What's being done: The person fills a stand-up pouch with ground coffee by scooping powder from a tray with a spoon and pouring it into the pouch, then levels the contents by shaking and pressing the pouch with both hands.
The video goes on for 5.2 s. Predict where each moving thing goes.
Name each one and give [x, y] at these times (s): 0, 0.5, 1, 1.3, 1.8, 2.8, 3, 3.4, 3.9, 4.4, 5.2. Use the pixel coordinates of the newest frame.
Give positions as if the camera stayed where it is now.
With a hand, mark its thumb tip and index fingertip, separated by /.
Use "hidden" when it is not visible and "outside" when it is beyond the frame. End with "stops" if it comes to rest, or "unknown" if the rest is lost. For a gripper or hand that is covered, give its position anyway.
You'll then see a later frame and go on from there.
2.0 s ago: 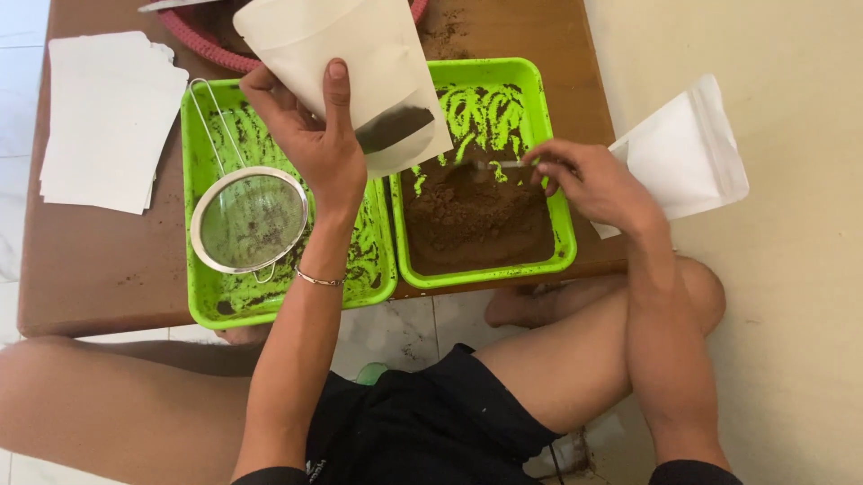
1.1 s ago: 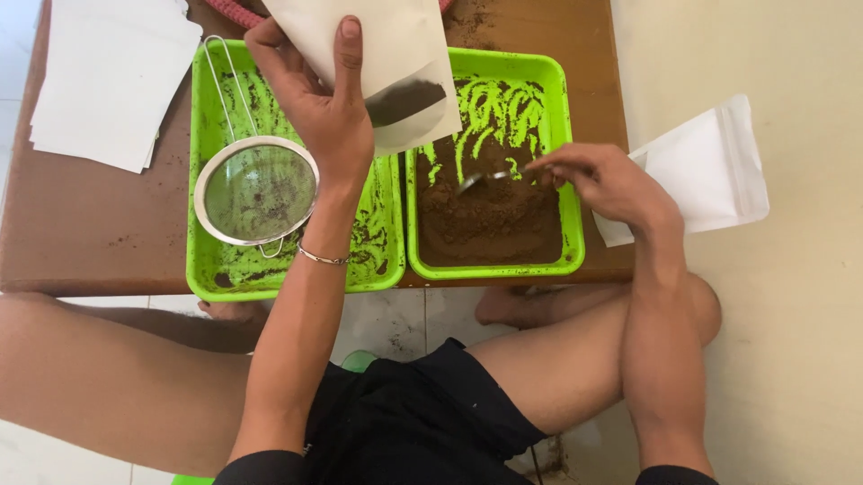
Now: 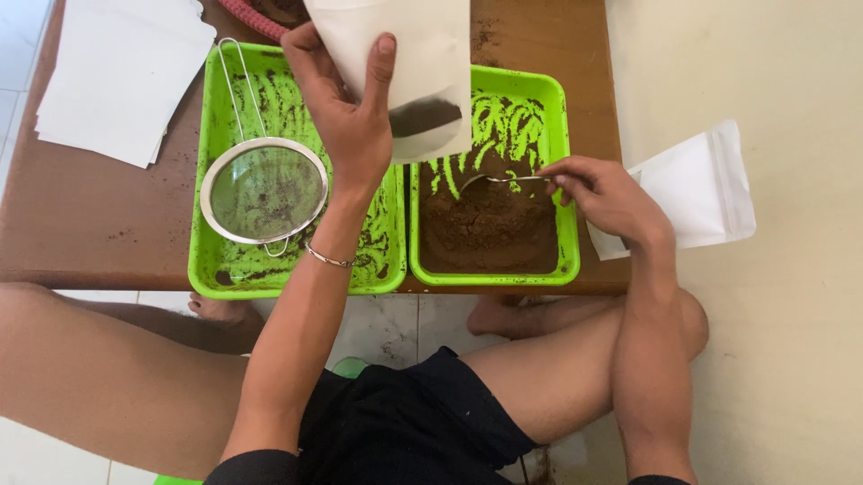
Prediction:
white stand-up pouch with window: [409, 65] [431, 74] [439, 85] [459, 88] [467, 98] [513, 152] [520, 156] [525, 142] [522, 145] [509, 159] [480, 180]
metal spoon: [515, 179] [527, 191] [559, 194] stops
left hand: [387, 47]/[345, 28] [421, 65]/[383, 44] [428, 73]/[391, 54] [442, 77]/[406, 52] [448, 87]/[420, 60] [461, 144]/[467, 126] [467, 148]/[478, 134] [468, 154]/[472, 143] [474, 145]/[479, 130] [461, 113]/[457, 105] [452, 106]/[443, 109]
right hand: [564, 184]/[543, 177] [559, 192]/[575, 184] [550, 181]/[577, 146] [572, 177]/[586, 159] [563, 153]/[568, 131] [579, 163]/[585, 163] [601, 162]/[600, 166] [598, 157]/[594, 162] [588, 155]/[591, 155] [592, 150]/[589, 152] [554, 149]/[556, 158]

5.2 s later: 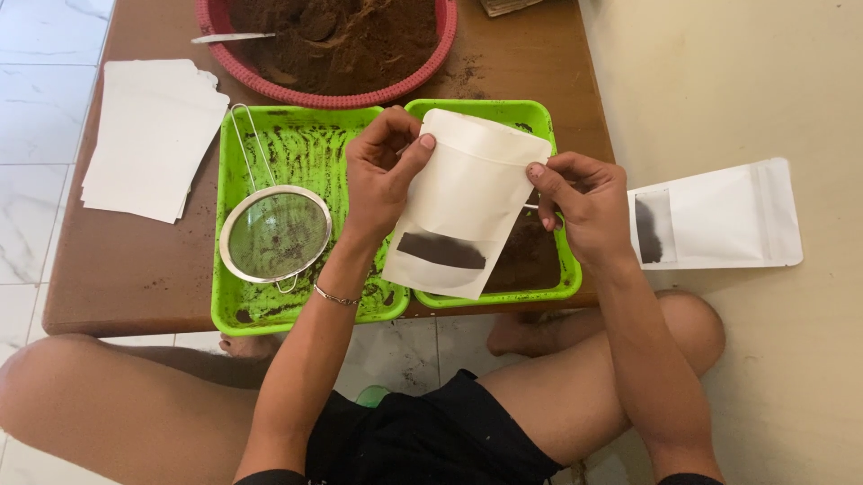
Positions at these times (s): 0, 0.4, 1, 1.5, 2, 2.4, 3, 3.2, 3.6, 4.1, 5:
white stand-up pouch with window: [467, 202] [468, 207] [472, 200] [476, 198] [478, 205] [475, 202] [469, 201] [475, 203] [480, 210] [483, 215] [451, 206]
white stand-up pouch with window: [709, 218] [709, 218] [709, 218] [709, 218] [709, 218] [709, 218] [694, 219] [692, 212] [657, 151] [611, 118] [601, 112]
left hand: [432, 138]/[425, 142] [431, 139]/[426, 146] [440, 136]/[440, 139] [451, 150]/[446, 147] [457, 150]/[457, 150] [453, 148]/[453, 148] [452, 162]/[448, 154] [454, 161]/[450, 157] [461, 166]/[457, 162] [467, 170]/[467, 168] [417, 157]/[417, 152]
right hand: [534, 167]/[537, 175] [531, 168]/[532, 177] [536, 173]/[539, 175] [525, 179]/[530, 175] [520, 183]/[527, 177] [538, 187]/[540, 167] [710, 272]/[730, 276] [715, 247]/[709, 253] [684, 178]/[671, 187] [621, 144]/[630, 139] [491, 197]/[504, 135]

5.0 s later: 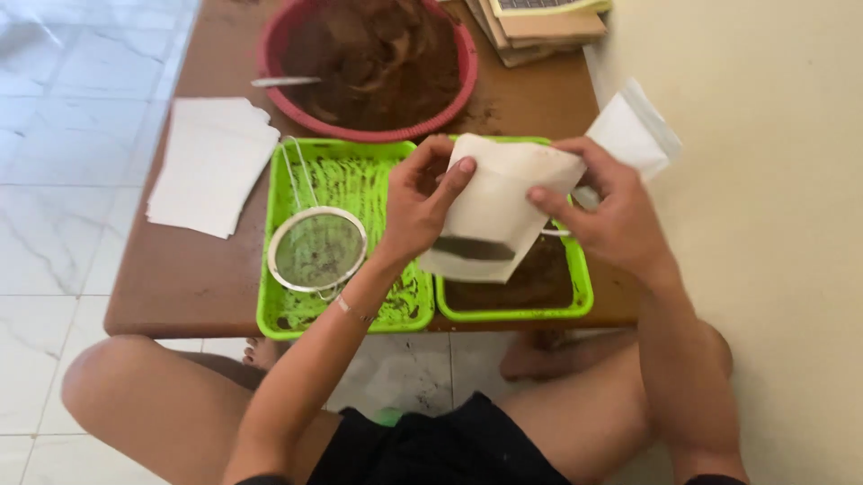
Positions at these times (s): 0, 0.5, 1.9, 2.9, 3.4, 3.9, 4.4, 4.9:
white stand-up pouch with window: [496, 209] [429, 267] [435, 272] [435, 276] stops
left hand: [472, 166]/[472, 162] [391, 220]/[391, 221] [419, 263]/[414, 258] [411, 260]/[408, 258] [421, 273]/[416, 269] [418, 266]/[416, 266] [415, 268]/[408, 270] [418, 272]/[415, 268]
right hand: [532, 202]/[545, 153] [465, 232]/[471, 206] [433, 272]/[440, 248] [434, 276]/[442, 251] [429, 279]/[436, 256] [433, 279]/[441, 255] [434, 277]/[441, 254] [431, 284]/[436, 259]

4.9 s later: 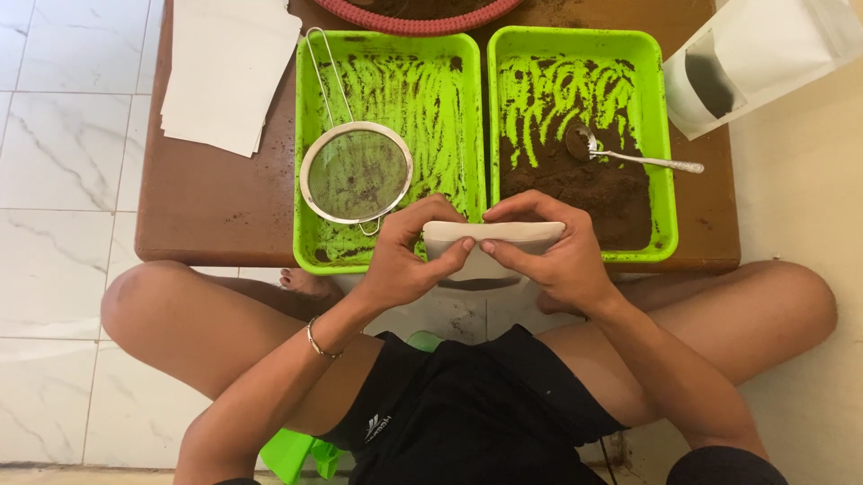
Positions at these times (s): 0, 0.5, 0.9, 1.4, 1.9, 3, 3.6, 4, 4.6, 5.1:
white stand-up pouch with window: [487, 249] [486, 255] [486, 256] [485, 256] [479, 253] [479, 252] [473, 249] stops
left hand: [472, 240]/[468, 236] [475, 245]/[473, 240] [474, 248]/[472, 242] [473, 247]/[473, 243] [469, 241]/[468, 240] [470, 243]/[465, 239] [460, 238]/[456, 234] [460, 238]/[455, 235] [454, 232]/[452, 229] [454, 232]/[451, 229]
right hand: [487, 251]/[491, 222] [485, 256]/[488, 225] [487, 257]/[489, 232] [484, 258]/[488, 232] [487, 250]/[487, 222] [489, 252]/[490, 220] [499, 246]/[500, 214] [501, 244]/[502, 212] [512, 240]/[512, 203] [512, 238]/[513, 208]

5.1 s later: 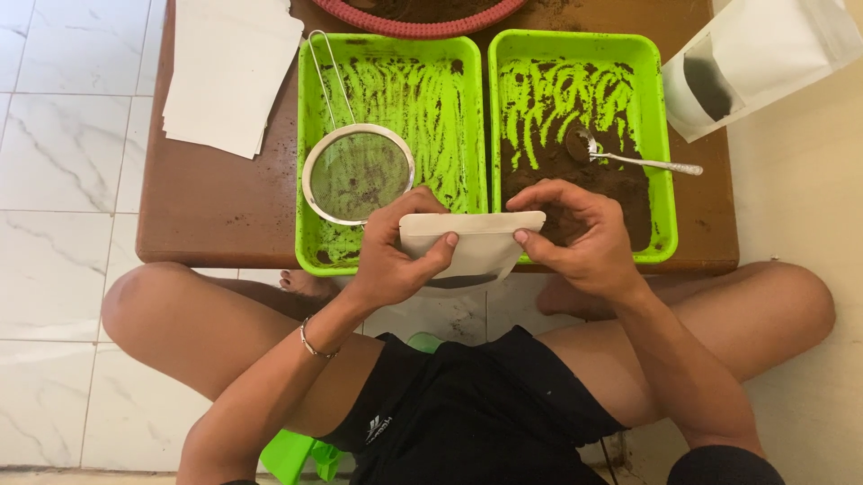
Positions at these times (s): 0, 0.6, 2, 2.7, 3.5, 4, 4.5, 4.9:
white stand-up pouch with window: [471, 247] [467, 246] [460, 272] [458, 276] [493, 267] [521, 269] [520, 261] [515, 254]
left hand: [456, 232]/[453, 229] [448, 228]/[448, 225] [470, 272]/[443, 271] [459, 280]/[451, 273] [501, 267]/[488, 260] [517, 276]/[512, 267] [501, 262]/[487, 215] [510, 238]/[497, 214]
right hand: [514, 239]/[514, 208] [518, 235]/[520, 200] [472, 267]/[469, 264] [475, 272]/[481, 275] [509, 268]/[517, 267] [539, 265]/[545, 275] [556, 250]/[559, 252] [563, 237]/[564, 244]

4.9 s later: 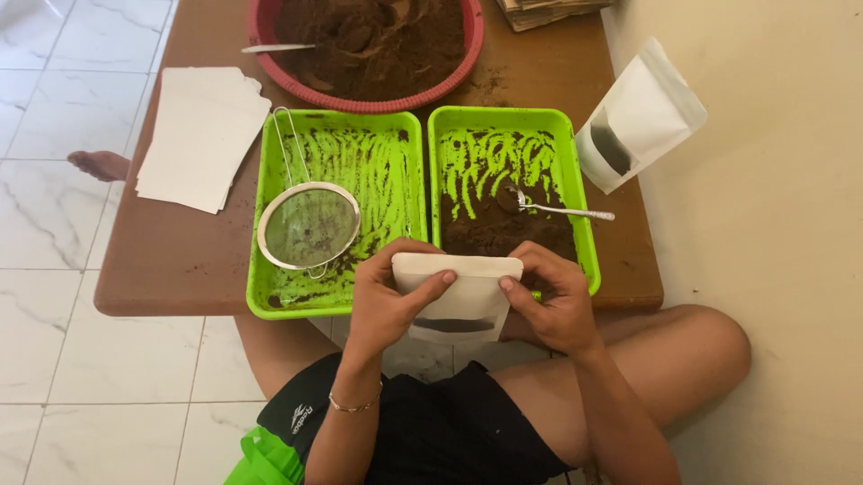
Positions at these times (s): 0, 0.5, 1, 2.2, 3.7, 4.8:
left hand: [454, 279]/[442, 257] [472, 280]/[463, 262] [464, 282]/[448, 260] [456, 278]/[443, 264] [462, 279]/[454, 261] [453, 270]/[427, 248]
right hand: [500, 279]/[503, 286] [486, 280]/[483, 290] [493, 277]/[478, 281] [484, 280]/[480, 285] [482, 283]/[484, 270] [500, 276]/[512, 242]

